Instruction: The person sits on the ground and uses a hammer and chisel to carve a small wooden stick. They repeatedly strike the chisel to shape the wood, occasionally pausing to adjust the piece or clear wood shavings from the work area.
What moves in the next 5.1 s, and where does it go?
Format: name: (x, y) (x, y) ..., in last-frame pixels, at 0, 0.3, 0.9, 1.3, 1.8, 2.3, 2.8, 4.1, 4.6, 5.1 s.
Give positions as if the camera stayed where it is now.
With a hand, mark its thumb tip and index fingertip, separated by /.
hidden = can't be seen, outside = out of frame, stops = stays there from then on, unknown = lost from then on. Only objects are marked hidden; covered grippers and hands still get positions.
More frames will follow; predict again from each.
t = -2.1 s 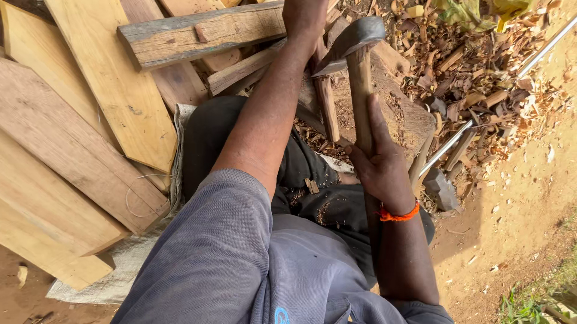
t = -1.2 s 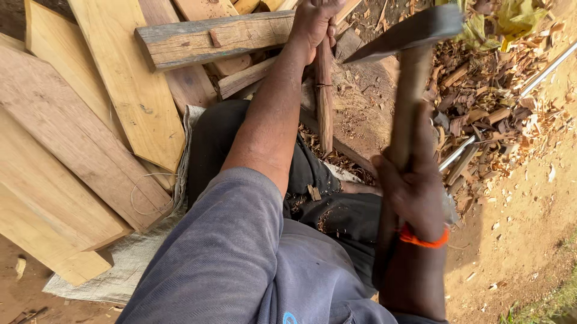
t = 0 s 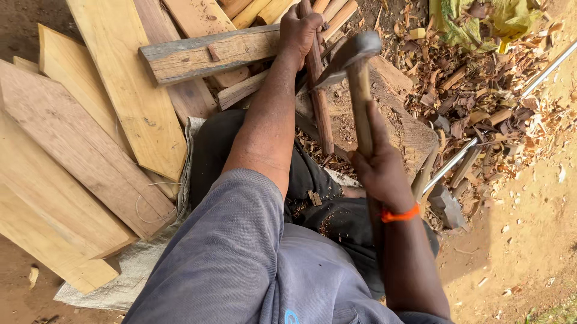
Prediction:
wooden-handled adze: (361, 103) (397, 129) (447, 176) (457, 187) (441, 210) (441, 210) (406, 164) (448, 131) (370, 103) (532, 154)
notched reddish-brown wooden stick: (316, 81) (320, 90) (414, 146) (352, 142) (350, 139) (326, 135) (336, 101) (328, 87) (329, 88) (335, 80)
left hand: (321, 14)/(315, 3) (350, 12)/(342, 12) (441, 165)/(423, 149) (337, 212)/(343, 202) (342, 171)/(330, 148) (339, 156)/(335, 151) (337, 122)/(337, 128) (337, 2)/(333, 21) (337, 1)/(330, 17) outside/(336, 13)
right hand: (353, 157)/(376, 98) (377, 172)/(408, 128) (388, 181)/(420, 155) (387, 184)/(429, 167) (344, 187)/(361, 155) outside (377, 186)/(420, 159) (406, 185)/(461, 137) (360, 148)/(381, 98) (476, 179)/(491, 175)

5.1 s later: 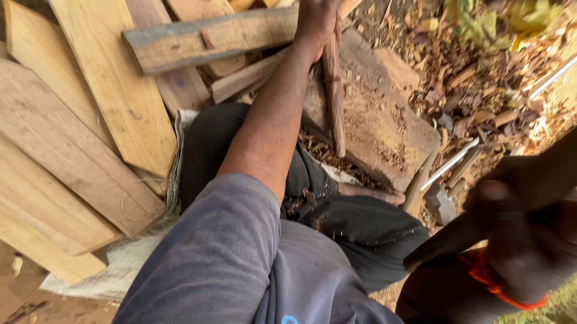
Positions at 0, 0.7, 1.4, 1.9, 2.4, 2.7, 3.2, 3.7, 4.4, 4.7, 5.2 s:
wooden-handled adze: (545, 171) (425, 102) (436, 122) (463, 206) (520, 283) (506, 293) (510, 290) (522, 295) (526, 291) (493, 276) (426, 187)
notched reddish-brown wooden stick: (333, 79) (339, 72) (338, 76) (479, 113) (427, 127) (516, 101) (519, 109) (417, 141) outside (484, 99) (463, 70)
left hand: outside/(334, 7) outside outside (549, 114)/(505, 92) (526, 90)/(499, 59) (533, 103)/(520, 62) (532, 119)/(511, 63) (545, 110)/(517, 53) outside outside outside
right hand: (481, 194)/(498, 192) (392, 161)/(448, 103) (403, 162)/(454, 118) (416, 243)/(468, 213) (509, 311)/(513, 278) (505, 321)/(510, 286) (506, 312)/(510, 280) (520, 311)/(514, 282) (512, 316)/(523, 282) (448, 305)/(477, 284) (379, 233)/(414, 209)

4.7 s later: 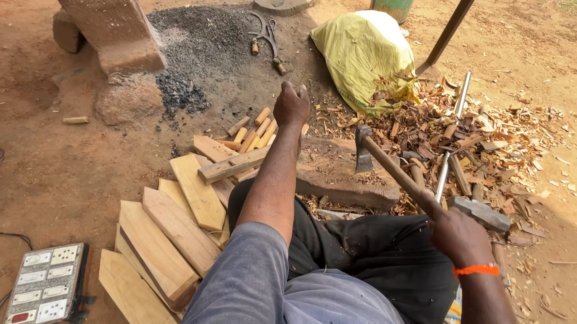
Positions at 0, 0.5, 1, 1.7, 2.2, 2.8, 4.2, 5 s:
wooden-handled adze: (395, 171) (383, 187) (373, 184) (373, 185) (374, 184) (374, 175) (377, 177) (371, 167)
notched reddish-brown wooden stick: (301, 126) (297, 127) (295, 123) (294, 126) (294, 126) (294, 130) (306, 136) (308, 112)
left hand: (301, 86)/(291, 87) (301, 82)/(293, 85) (307, 82)/(298, 85) (300, 82)/(290, 87) (297, 82)/(289, 87) (295, 85)/(287, 90) (309, 95)/(298, 99) (319, 106)/(309, 108)
right hand: (433, 221)/(422, 190) (399, 242)/(402, 207) (382, 230)/(390, 195) (376, 221)/(387, 188) (376, 219)/(388, 187) (373, 208)/(389, 177) (378, 200)/(383, 170) (374, 188)/(374, 172)

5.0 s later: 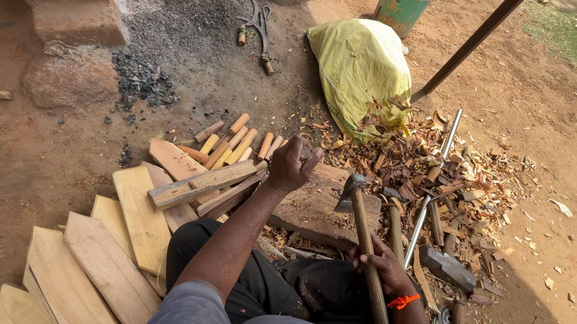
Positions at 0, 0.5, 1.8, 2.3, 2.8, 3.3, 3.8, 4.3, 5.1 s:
wooden-handled adze: (362, 227) (366, 227) (367, 234) (366, 233) (355, 223) (343, 174) (303, 209) (302, 203) (300, 205)
notched reddish-brown wooden stick: (304, 155) (258, 145) (256, 157) (253, 153) (282, 207) (289, 215) (294, 213) (291, 204) (294, 204)
left hand: (320, 151)/(306, 150) (272, 137)/(262, 141) (249, 114)/(246, 120) (242, 119)/(240, 126) (260, 159)/(264, 166) (271, 168)/(274, 180) (271, 165)/(264, 171) (269, 162)/(262, 169) (267, 164)/(259, 171)
right hand: (362, 258)/(364, 230) (367, 259)/(362, 236) (362, 261)/(372, 230) (364, 263)/(376, 227) (355, 254)/(355, 208) (332, 222)/(344, 176) (308, 234)/(305, 196) (307, 233)/(304, 193) (305, 237)/(298, 196)

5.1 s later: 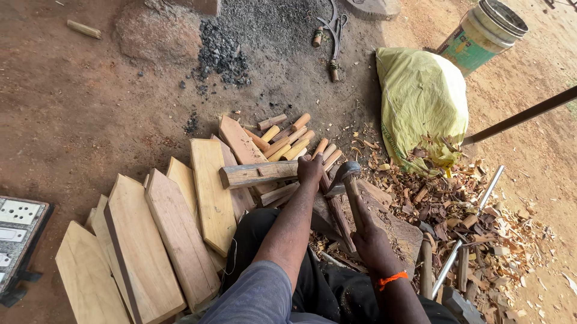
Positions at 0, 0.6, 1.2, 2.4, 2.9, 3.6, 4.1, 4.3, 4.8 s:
wooden-handled adze: (357, 207) (352, 210) (355, 208) (394, 191) (350, 196) (378, 190) (352, 197) (355, 200) (363, 197)
notched reddish-brown wooden stick: (333, 200) (326, 205) (323, 214) (324, 203) (324, 202) (324, 201) (328, 204) (333, 205) (329, 200)
left hand: (319, 155)/(305, 159) (310, 155)/(309, 162) (310, 160)/(309, 170) (313, 155)/(315, 165) (307, 153)/(312, 165) (311, 153)/(314, 165) (314, 156)/(313, 161) (317, 153)/(315, 159) (320, 153)/(318, 158)
right hand: (354, 238)/(359, 198) (358, 241)/(356, 206) (361, 243)/(363, 203) (392, 231)/(406, 194) (353, 231)/(356, 195) (376, 222)/(386, 184) (353, 226)/(355, 189) (361, 234)/(359, 196) (371, 226)/(373, 188)

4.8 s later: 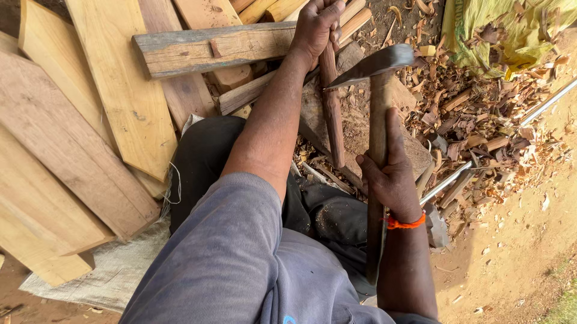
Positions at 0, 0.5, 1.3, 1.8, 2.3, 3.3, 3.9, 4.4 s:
wooden-handled adze: (380, 117) (418, 114) (428, 113) (534, 204) (436, 119) (384, 119) (413, 145) (443, 183)
notched reddish-brown wooden stick: (330, 90) (329, 88) (333, 84) (335, 82) (334, 82) (336, 83) (353, 81) (366, 103)
left hand: (344, 6)/(338, 13) (344, 4)/(338, 10) outside/(338, 9) outside/(344, 12) outside/(340, 8) outside/(348, 8) outside outside
right hand: (371, 159)/(403, 109) (383, 163)/(431, 110) (384, 150)/(444, 97) (457, 181)/(574, 155) (394, 167)/(457, 115) (369, 154)/(407, 103) (385, 190)/(434, 140) (422, 224)/(465, 156)

